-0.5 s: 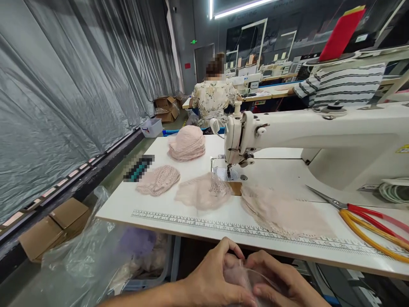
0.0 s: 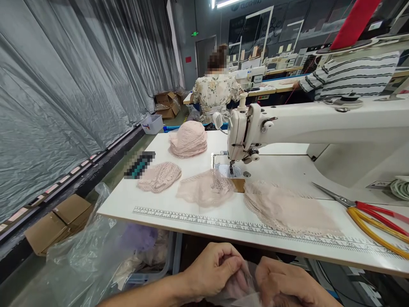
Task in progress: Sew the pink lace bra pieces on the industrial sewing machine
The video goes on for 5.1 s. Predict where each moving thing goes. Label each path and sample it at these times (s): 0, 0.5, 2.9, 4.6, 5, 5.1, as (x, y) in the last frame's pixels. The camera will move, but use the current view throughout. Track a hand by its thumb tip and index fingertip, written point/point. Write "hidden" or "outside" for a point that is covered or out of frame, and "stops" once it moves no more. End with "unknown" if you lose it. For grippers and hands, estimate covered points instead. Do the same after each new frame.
sheer pale pink mesh piece: (243, 288) (256, 293) (249, 299) (246, 300) (238, 297) (239, 301)
left hand: (249, 257)/(245, 272) (245, 274)/(250, 278) (230, 270)/(239, 280) (238, 279)/(244, 285) (242, 280)/(233, 282) (243, 276)/(229, 276)
right hand: (261, 289)/outside (260, 274)/(271, 296) unknown

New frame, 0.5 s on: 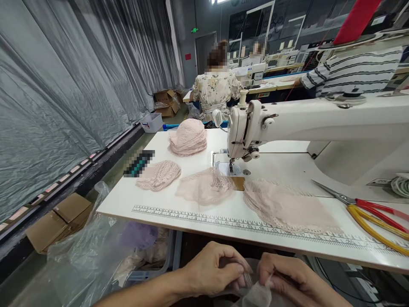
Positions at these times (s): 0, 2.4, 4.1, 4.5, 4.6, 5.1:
sheer pale pink mesh piece: (254, 290) (248, 296) (245, 297) (237, 294) (238, 297) (239, 298)
left hand: (244, 272)/(249, 275) (229, 268)/(238, 277) (237, 277)/(243, 282) (241, 278)/(232, 279) (242, 274)/(228, 273) (230, 278)/(221, 272)

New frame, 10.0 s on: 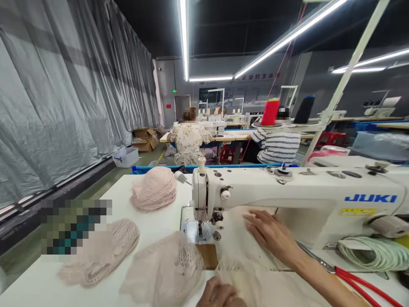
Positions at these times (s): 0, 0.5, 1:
sheer pale pink mesh piece: (246, 232) (240, 221) (240, 221)
pink lace and mesh bra piece: (163, 269) (166, 270) (185, 268)
stack of long lace-edged pink panels: (268, 286) (270, 266) (273, 245)

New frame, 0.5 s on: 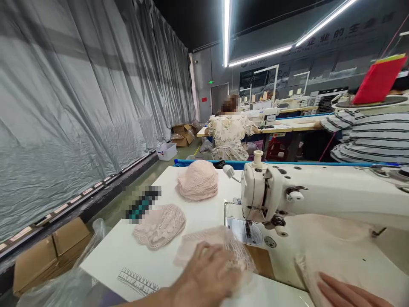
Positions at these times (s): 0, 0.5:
pink lace and mesh bra piece: (214, 254) (234, 259)
stack of long lace-edged pink panels: (372, 301) (381, 275)
left hand: (240, 299)/(243, 282) (253, 283)/(237, 269)

